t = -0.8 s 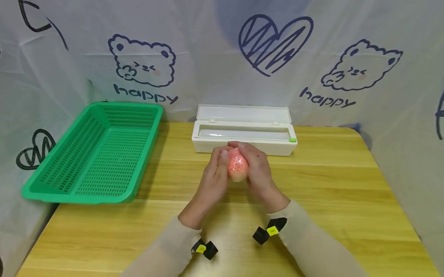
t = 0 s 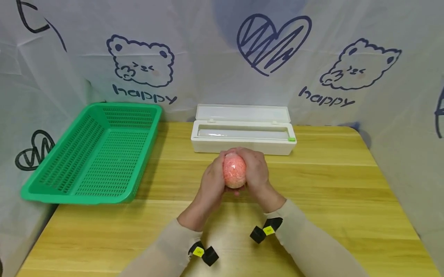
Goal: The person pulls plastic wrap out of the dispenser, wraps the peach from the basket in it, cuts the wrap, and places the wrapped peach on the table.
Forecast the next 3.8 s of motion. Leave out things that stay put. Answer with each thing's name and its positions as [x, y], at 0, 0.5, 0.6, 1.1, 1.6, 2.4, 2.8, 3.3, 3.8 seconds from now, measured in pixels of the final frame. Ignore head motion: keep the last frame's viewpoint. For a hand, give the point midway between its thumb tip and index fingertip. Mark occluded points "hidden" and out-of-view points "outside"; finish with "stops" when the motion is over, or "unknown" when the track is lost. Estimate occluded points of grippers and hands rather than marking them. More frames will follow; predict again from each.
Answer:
left hand: [229, 152] [225, 152] [224, 151] [221, 154] [223, 154] [226, 155] [225, 153] [229, 157] [217, 154]
right hand: [231, 148] [228, 149] [225, 151] [230, 146] [226, 153] [229, 152] [225, 151] [228, 157] [230, 168]

